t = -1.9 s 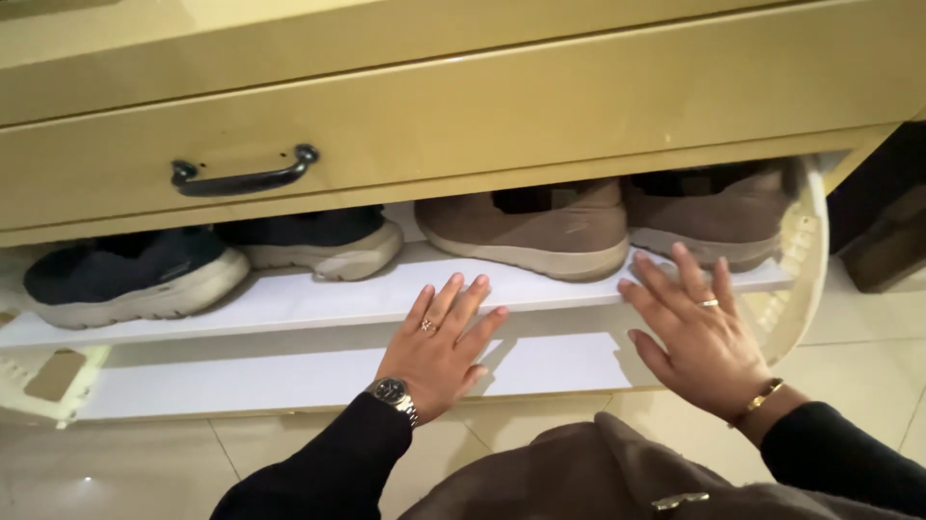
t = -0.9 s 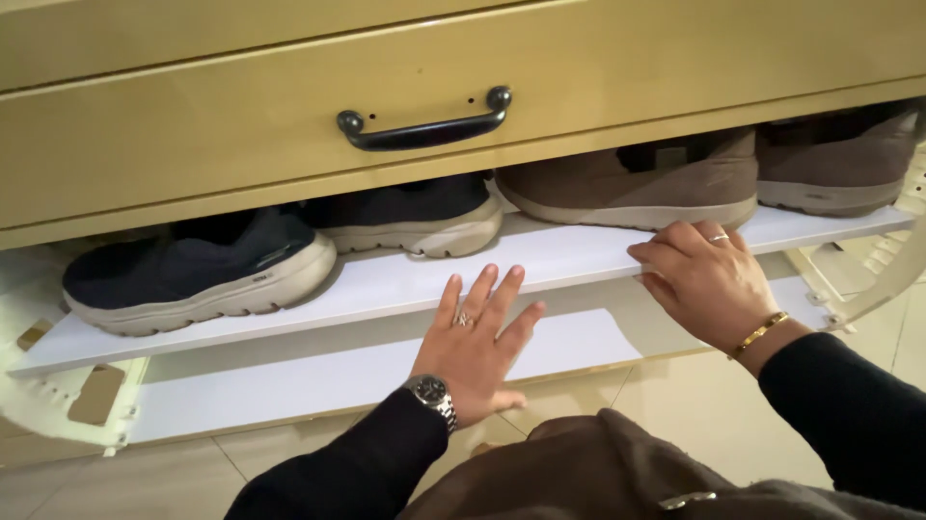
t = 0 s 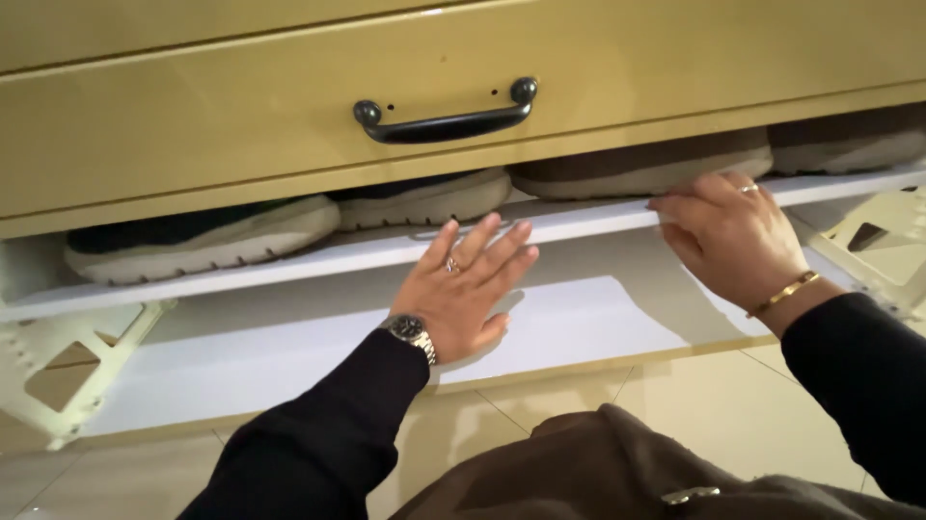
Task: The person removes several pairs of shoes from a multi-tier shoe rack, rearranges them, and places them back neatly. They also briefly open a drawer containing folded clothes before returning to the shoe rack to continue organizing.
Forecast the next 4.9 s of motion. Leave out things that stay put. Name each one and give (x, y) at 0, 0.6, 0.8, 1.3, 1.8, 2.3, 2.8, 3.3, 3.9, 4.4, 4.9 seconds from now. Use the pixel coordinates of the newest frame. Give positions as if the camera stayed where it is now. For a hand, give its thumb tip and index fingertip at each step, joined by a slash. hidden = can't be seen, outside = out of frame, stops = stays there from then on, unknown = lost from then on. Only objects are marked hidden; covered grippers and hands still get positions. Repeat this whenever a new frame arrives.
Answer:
tilt-out shoe rack with yellow front: (477, 289) (477, 280) (479, 287) (487, 270) (486, 268) (497, 257) (503, 262) (532, 366) stops
yellow drawer with black handle: (446, 101) (446, 101) (446, 101) (446, 101) (446, 101) (446, 101) (446, 101) (471, 136) (507, 261) (516, 302) (493, 301)
left hand: (502, 321)/(529, 248) (514, 288)/(518, 208) (523, 295)/(514, 234) (475, 262)/(491, 220) (476, 275)/(488, 216) (485, 269)/(475, 194) (491, 274)/(479, 192) (483, 248)/(484, 212) (477, 215)/(463, 190) (424, 218)/(407, 241) (413, 230)/(392, 253)
right hand: (665, 225)/(655, 208) (622, 343)/(596, 316) (629, 336)/(605, 303) (637, 243)/(644, 197) (662, 243)/(654, 195) (651, 243)/(658, 171) (652, 258)/(664, 180) (505, 185)/(476, 128) (535, 292)/(515, 264) (675, 229)/(661, 207) (669, 215)/(669, 198)

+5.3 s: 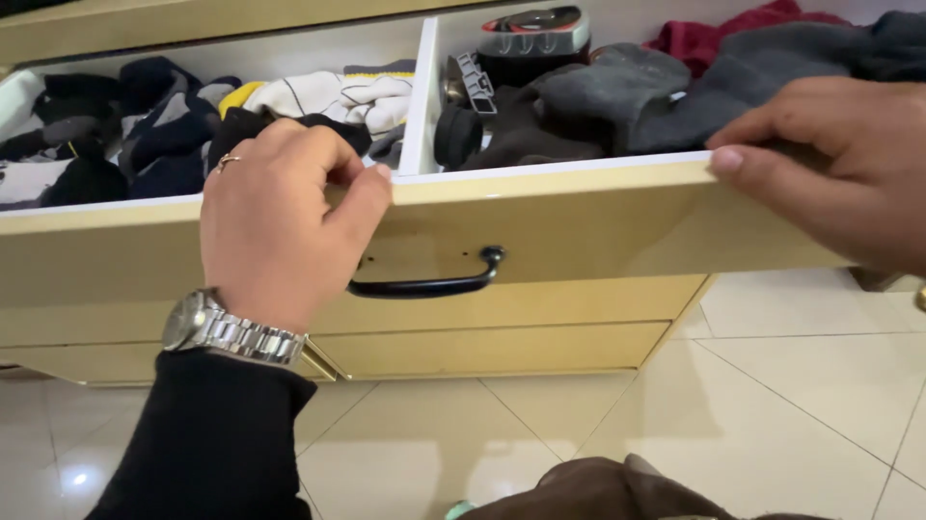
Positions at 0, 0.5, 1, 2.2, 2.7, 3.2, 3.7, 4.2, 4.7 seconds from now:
yellow drawer with black handle: (412, 251) (387, 290) stops
dark gray socks: (615, 90) (615, 90) (801, 16) (662, 93) (646, 57) outside (741, 31) (724, 38) (641, 62)
dark brown socks: (528, 137) (528, 137) (592, 127) (544, 162) (544, 162) (544, 162) (556, 77) (542, 72) (521, 83)
left hand: (381, 173)/(348, 192) (508, 161)/(492, 149) (628, 76)/(618, 49) (585, 74)/(574, 52) (581, 73)/(556, 27) outside (548, 90)/(545, 37) (541, 73)/(531, 36) (556, 52)/outside
right hand: (726, 157)/(731, 146) (769, 133)/(781, 18) outside (704, 65)/(698, 32) outside outside (769, 25)/outside (786, 23)/outside (636, 170)/(646, 6)

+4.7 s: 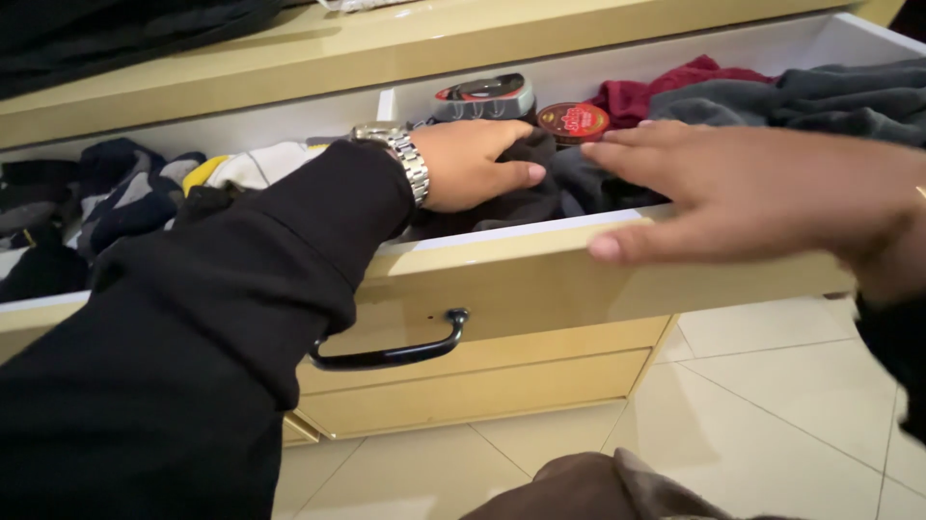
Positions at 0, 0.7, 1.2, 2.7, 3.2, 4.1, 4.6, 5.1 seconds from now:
yellow drawer with black handle: (386, 321) (386, 321) (386, 321) (386, 321) (386, 321) (558, 294) (549, 263) (554, 205)
dark brown socks: (514, 195) (579, 229) (579, 229) (579, 229) (579, 229) hidden hidden hidden
black socks with white lettering: hidden (360, 218) (397, 225) (364, 223) (364, 223) (364, 223) (364, 223) hidden
white and yellow checked socks: (260, 166) (260, 166) (408, 174) (407, 167) (402, 171) (309, 170) (309, 170) hidden
navy and gray socks: (127, 195) (127, 195) (127, 195) (127, 195) (260, 207) (210, 181) (210, 181) hidden
left hand: (539, 175)/(531, 138) (369, 160)/(377, 135) (343, 224)/(346, 184) (260, 214)/(250, 170) (307, 224)/(302, 190) (389, 304)/(368, 189) (395, 273)/(377, 178) (417, 199)/(421, 132)
right hand: (606, 255)/(600, 144) (549, 141)/(516, 100) (502, 190)/(494, 159) (502, 182)/(473, 155) (499, 188)/(473, 160) (492, 305)/(445, 206) (474, 258)/(468, 188) (481, 193)/(484, 123)

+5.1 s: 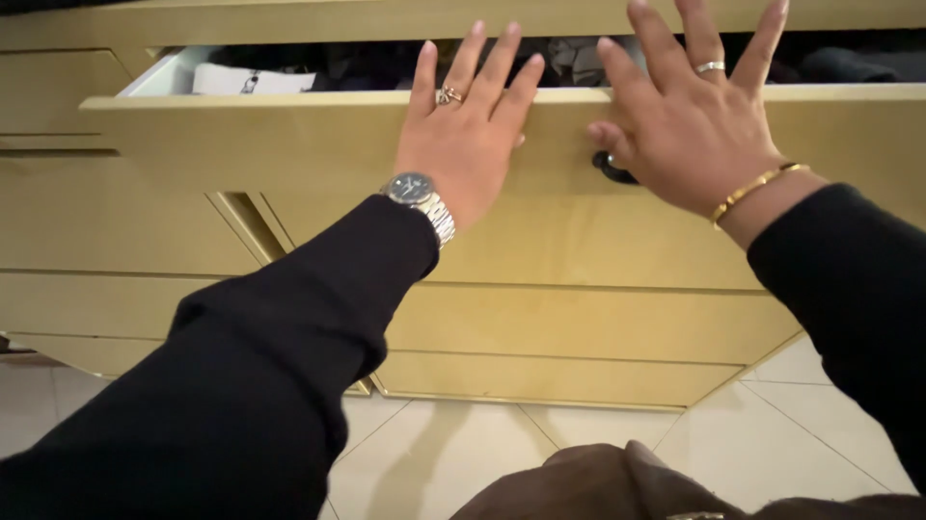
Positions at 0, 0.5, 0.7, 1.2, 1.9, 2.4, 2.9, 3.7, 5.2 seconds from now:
yellow drawer with black handle: (673, 152) (674, 106) (678, 98) (686, 84) (716, 63) (709, 72) (709, 72) (709, 72) hidden
tilt-out shoe rack with yellow front: (550, 321) (550, 321) (550, 321) (550, 321) (550, 321) (550, 321) (550, 321) (550, 321) (518, 276)
left hand: (513, 132)/(534, 59) (533, 129)/(529, 4) (535, 137)/outside (545, 131)/outside (560, 119)/outside (520, 165)/(549, 54) (477, 307)/(503, 239) (496, 371)/(513, 314) (486, 339)/(499, 312)
right hand: (592, 132)/(605, 57) (592, 135)/outside (596, 130)/outside (607, 111)/outside (626, 105)/outside (655, 137)/(667, 40) (645, 296)/(630, 229) (647, 350)/(635, 291) (648, 372)/(647, 312)

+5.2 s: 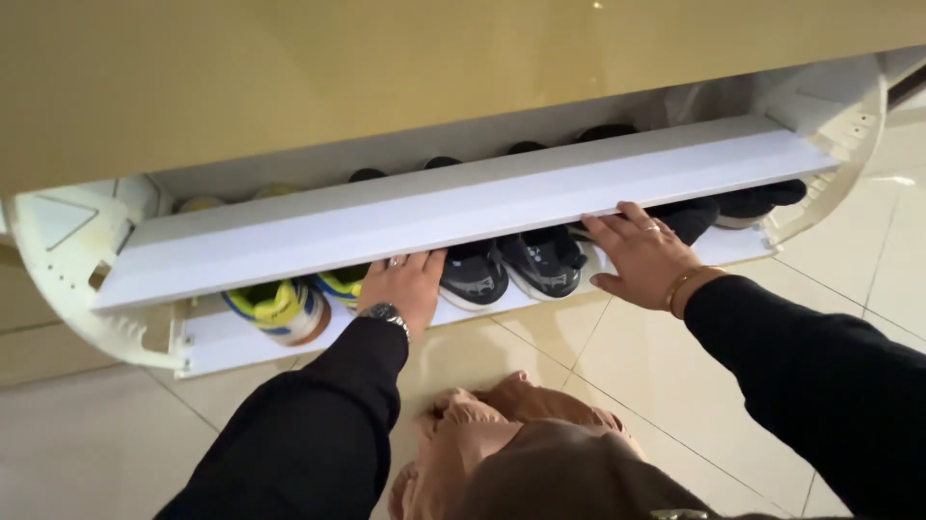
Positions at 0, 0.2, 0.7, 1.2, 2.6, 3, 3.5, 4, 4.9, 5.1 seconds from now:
tilt-out shoe rack with yellow front: (470, 217) (478, 214) (483, 213) (503, 199) (485, 217) (476, 232) stops
black sneaker with gray heel: (472, 274) (472, 274) (472, 274) (472, 274) (479, 302) (476, 302) (477, 308) stops
black sneaker with gray heel: (544, 263) (544, 263) (544, 263) (544, 263) (544, 263) (544, 263) (554, 248) (556, 267) (557, 289) (555, 283)
left hand: (434, 271)/(442, 237) (440, 277)/(447, 255) (444, 271)/(442, 235) (442, 230)/(431, 202) (482, 322)/(466, 261) (483, 342)/(458, 281) (485, 346)/(457, 283) (483, 342)/(437, 274) (477, 336)/(441, 276) (479, 333)/(444, 272)
right hand: (599, 274)/(594, 213) (596, 270)/(591, 210) (597, 257)/(591, 201) (600, 198)/(605, 175) (593, 220)/(597, 192) (582, 246)/(589, 210) (527, 325)/(523, 260) (536, 288)/(532, 280) (580, 293)/(598, 237) (566, 296)/(598, 235)

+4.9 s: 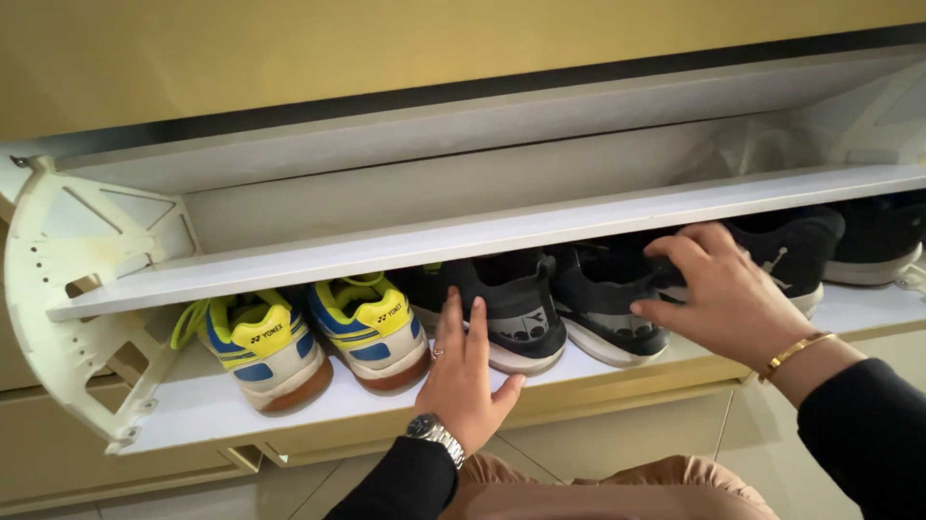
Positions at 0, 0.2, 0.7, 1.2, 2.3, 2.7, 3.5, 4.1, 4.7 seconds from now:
yellow and blue sneaker: (263, 348) (263, 348) (263, 348) (263, 348) (230, 358) (261, 353) (208, 366) (168, 233) (213, 200)
yellow and blue sneaker: (370, 331) (370, 331) (370, 331) (370, 331) (370, 331) (370, 331) (352, 328) (323, 348) (321, 343)
black sneaker with gray heel: (512, 313) (514, 310) (517, 311) (469, 316) stops
black sneaker with gray heel: (611, 303) (606, 299) (607, 295) (611, 300) (561, 328) stops
left hand: (517, 377)/(474, 299) (520, 373)/(477, 296) (523, 354)/(472, 275) (456, 353)/(436, 298) (389, 347)/(341, 327) (340, 379)/(300, 330) (316, 404)/(260, 343) (302, 245)/(239, 165) (276, 185)/(227, 130)
right hand: (639, 309)/(650, 244) (622, 318)/(649, 249) (612, 317)/(656, 242) (624, 311)/(664, 234) (601, 300)/(612, 231) (435, 384)/(405, 320) (390, 350)/(354, 316) (391, 343)/(350, 320) (409, 350)/(354, 325)

